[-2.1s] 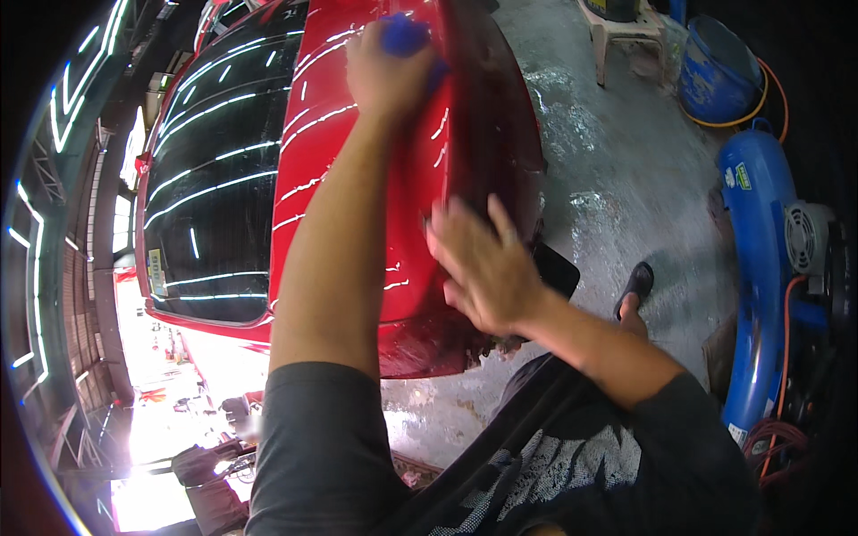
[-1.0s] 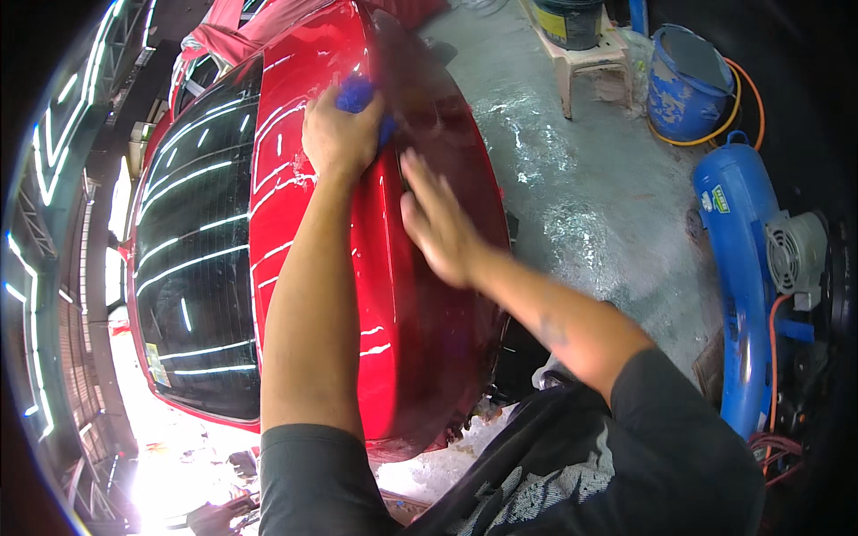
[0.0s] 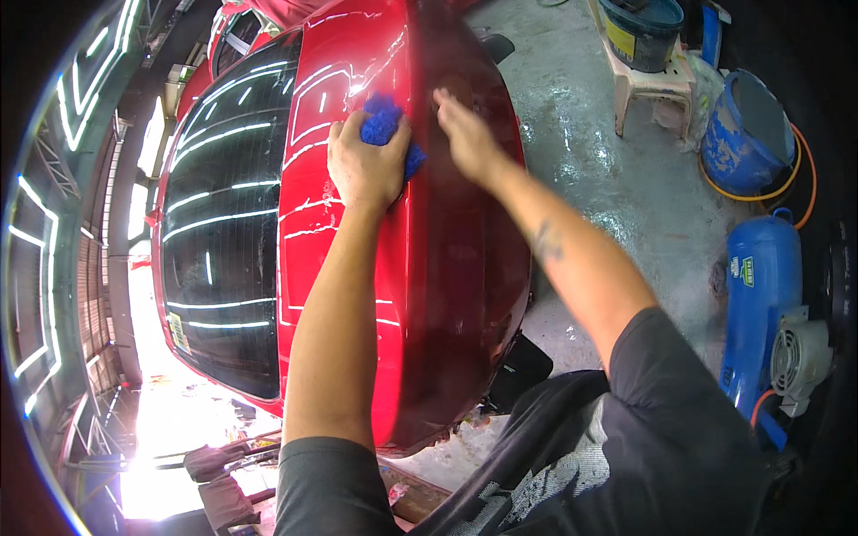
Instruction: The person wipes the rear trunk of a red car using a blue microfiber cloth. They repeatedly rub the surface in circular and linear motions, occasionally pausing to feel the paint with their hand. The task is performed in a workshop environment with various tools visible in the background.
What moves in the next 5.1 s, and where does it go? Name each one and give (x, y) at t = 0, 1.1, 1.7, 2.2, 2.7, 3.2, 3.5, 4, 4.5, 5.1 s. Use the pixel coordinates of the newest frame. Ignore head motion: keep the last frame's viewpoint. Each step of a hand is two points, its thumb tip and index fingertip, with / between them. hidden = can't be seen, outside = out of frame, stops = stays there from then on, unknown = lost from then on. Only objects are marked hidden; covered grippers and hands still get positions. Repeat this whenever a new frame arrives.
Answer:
blue microfiber cloth: (383, 125) (369, 144) (373, 140) (368, 147) (369, 147) (370, 145) (369, 146) (374, 142) (372, 147) (377, 134)
black sanding block: hidden hidden (454, 142) hidden hidden hidden hidden (433, 261) (424, 242) hidden
left hand: (407, 120)/(368, 122) (394, 138)/(358, 138) (395, 138)/(360, 137) (393, 137)/(354, 140) (393, 140)/(359, 140) (393, 138)/(357, 141) (393, 141)/(356, 143) (393, 142)/(363, 142) (396, 144)/(361, 144) (397, 136)/(365, 136)
right hand: (440, 110)/(432, 92) (454, 231)/(465, 193) (454, 178)/(463, 148) (446, 117)/(452, 96) (433, 245)/(433, 200) (429, 224)/(427, 179) (429, 273)/(428, 225) (432, 287)/(429, 236) (428, 262)/(427, 211) (444, 149)/(449, 121)

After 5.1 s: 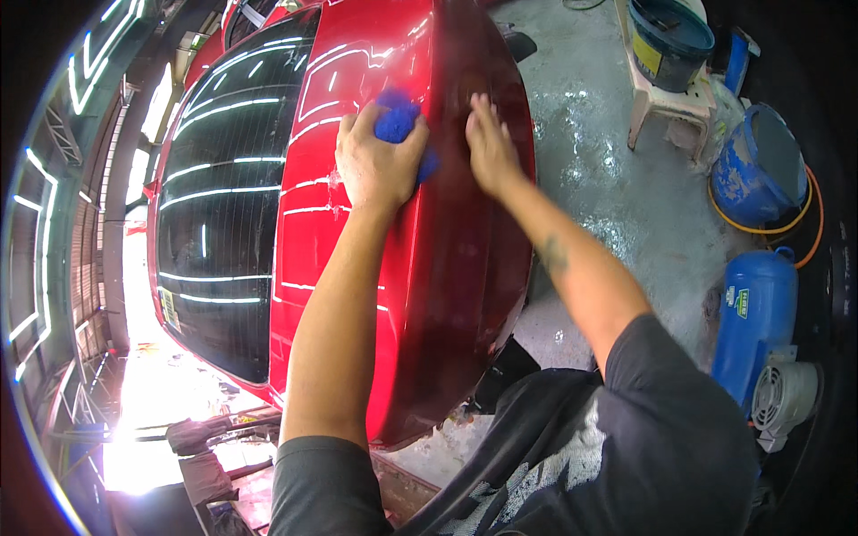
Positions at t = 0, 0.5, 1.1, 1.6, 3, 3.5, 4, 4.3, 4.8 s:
blue microfiber cloth: (397, 121) (400, 112) (409, 174) (393, 226) (402, 224) stops
black sanding block: hidden hidden (465, 377) hidden hidden hidden hidden (418, 409) (429, 349)
left hand: (418, 126)/(383, 121) (425, 119)/(382, 107) (426, 193)/(393, 161) (416, 243)/(387, 213) (427, 243)/(388, 205) (430, 245)/(393, 205) (427, 238)/(391, 199) (430, 241)/(398, 207) (432, 241)/(399, 206)
right hand: (465, 144)/(473, 115) (474, 135)/(482, 109) (447, 405)/(457, 370) (457, 362)/(474, 325) (440, 357)/(456, 316) (412, 417)/(427, 376) (405, 420)/(420, 380) (405, 431)/(419, 391) (428, 347)/(443, 298)

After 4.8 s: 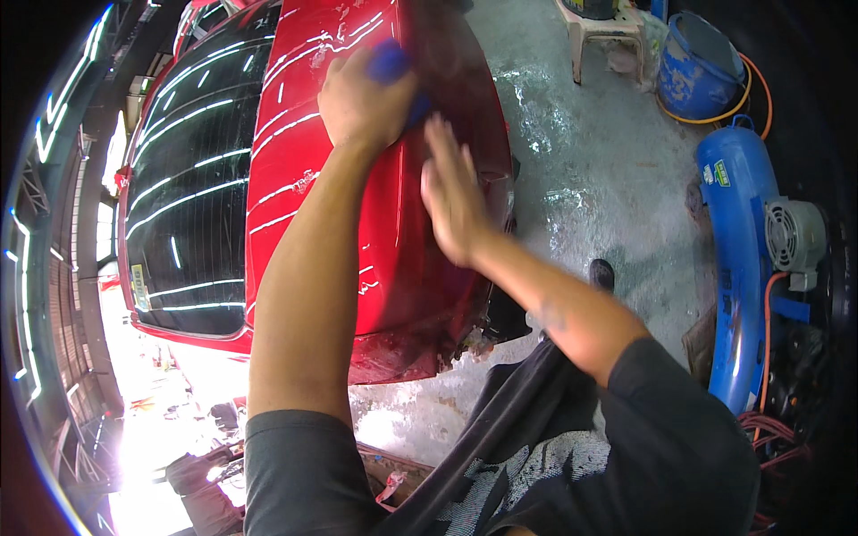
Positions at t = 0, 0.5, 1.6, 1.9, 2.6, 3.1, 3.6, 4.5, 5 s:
blue microfiber cloth: (390, 64) (375, 28) (356, 1) outside (353, 0) outside outside stops
black sanding block: (430, 185) (429, 107) (412, 52) hidden hidden hidden (429, 8) hidden hidden
left hand: (415, 73)/(380, 57) (394, 24)/(357, 18) outside/(347, 0) outside outside outside outside stops
right hand: (429, 178)/(434, 131) (429, 128)/(433, 88) (409, 68)/(407, 37) outside (418, 33)/(415, 15) (427, 34)/(429, 16) (430, 35)/(431, 15) (430, 40)/(431, 24) (446, 68)/(438, 50)

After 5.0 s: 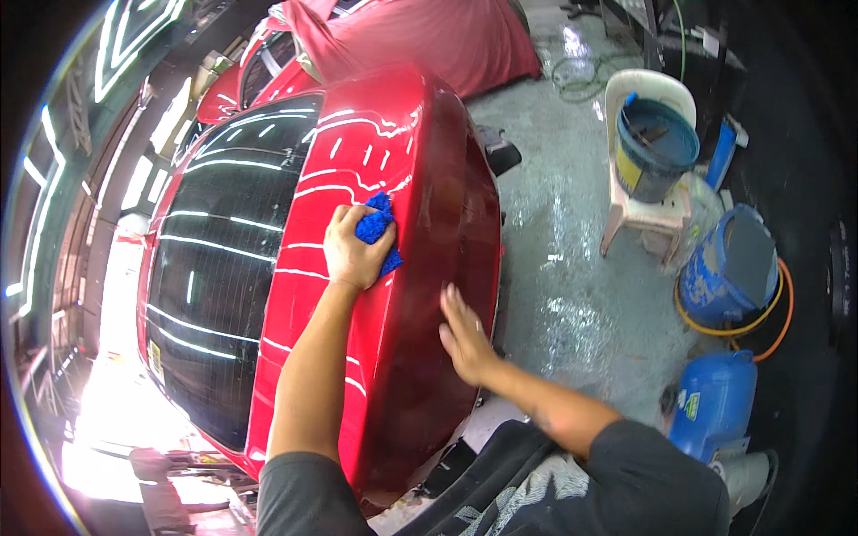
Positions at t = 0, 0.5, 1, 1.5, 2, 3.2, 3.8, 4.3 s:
blue microfiber cloth: (377, 224) (393, 202) (405, 167) (446, 102) (673, 144) (642, 97) (540, 93) (380, 153)
black sanding block: hidden (677, 324) (701, 252) (706, 196) hidden (710, 146) (668, 168) (484, 172)
left hand: (391, 223)/(374, 214) (414, 232)/(383, 202) (422, 186)/(395, 157) (455, 121)/(449, 94) (673, 158)/(668, 138) (645, 80)/(636, 84) (560, 90)/(525, 87) (409, 174)/(368, 144)
right hand: (446, 319)/(449, 285) (671, 318)/(672, 307) (701, 251)/(712, 250) (709, 194)/(716, 193) (690, 162)/(687, 156) (713, 131)/(705, 133) (673, 149)/(665, 148) (493, 163)/(485, 152)

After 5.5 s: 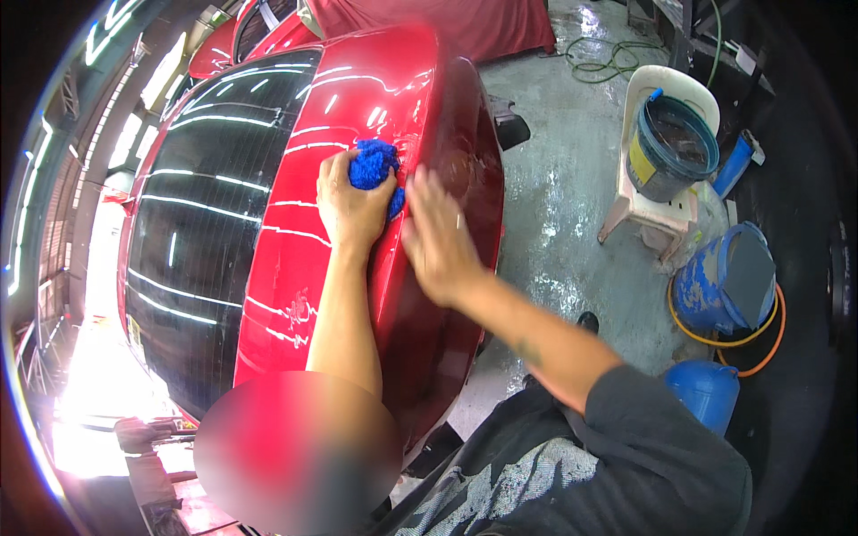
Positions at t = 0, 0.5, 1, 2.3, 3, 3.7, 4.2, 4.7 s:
blue microfiber cloth: (374, 166) (373, 173) (381, 151) (400, 115) (392, 108) (409, 98) (405, 104) (400, 105)
black sanding block: hidden hidden (412, 241) hidden (424, 193) hidden hidden (429, 205)
left hand: (389, 170)/(356, 155) (388, 181)/(360, 160) (395, 155)/(374, 133) (411, 115)/(381, 102) (406, 109)/(383, 101) (424, 101)/(397, 94) (422, 102)/(396, 94) (417, 104)/(390, 99)
right hand: (404, 232)/(415, 183) (421, 197)/(429, 155) (400, 281)/(421, 225) (426, 173)/(441, 138) (419, 206)/(436, 161) (446, 121)/(456, 98) (441, 160)/(452, 126) (430, 214)/(441, 169)

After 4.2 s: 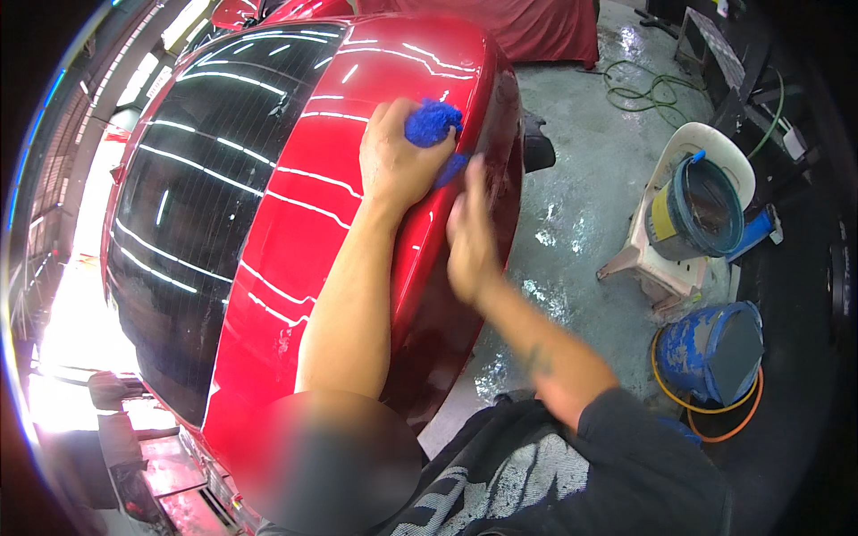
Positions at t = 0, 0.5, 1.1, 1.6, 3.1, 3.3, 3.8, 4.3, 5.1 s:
blue microfiber cloth: (432, 126) (426, 127) (430, 127) (438, 123) (417, 131) (426, 123) (422, 127) (422, 118) (454, 114)
left hand: (453, 128)/(423, 111) (446, 129)/(415, 116) (447, 132)/(417, 117) (452, 132)/(420, 118) (438, 134)/(409, 118) (443, 132)/(414, 115) (444, 132)/(416, 116) (448, 128)/(415, 107) (474, 139)/(442, 99)
right hand: (461, 205)/(480, 164) (436, 269)/(458, 217) (461, 189)/(483, 149) (479, 169)/(497, 141) (460, 270)/(478, 233) (486, 192)/(504, 166) (479, 203)/(498, 173) (446, 289)/(471, 249) (473, 205)/(487, 172)

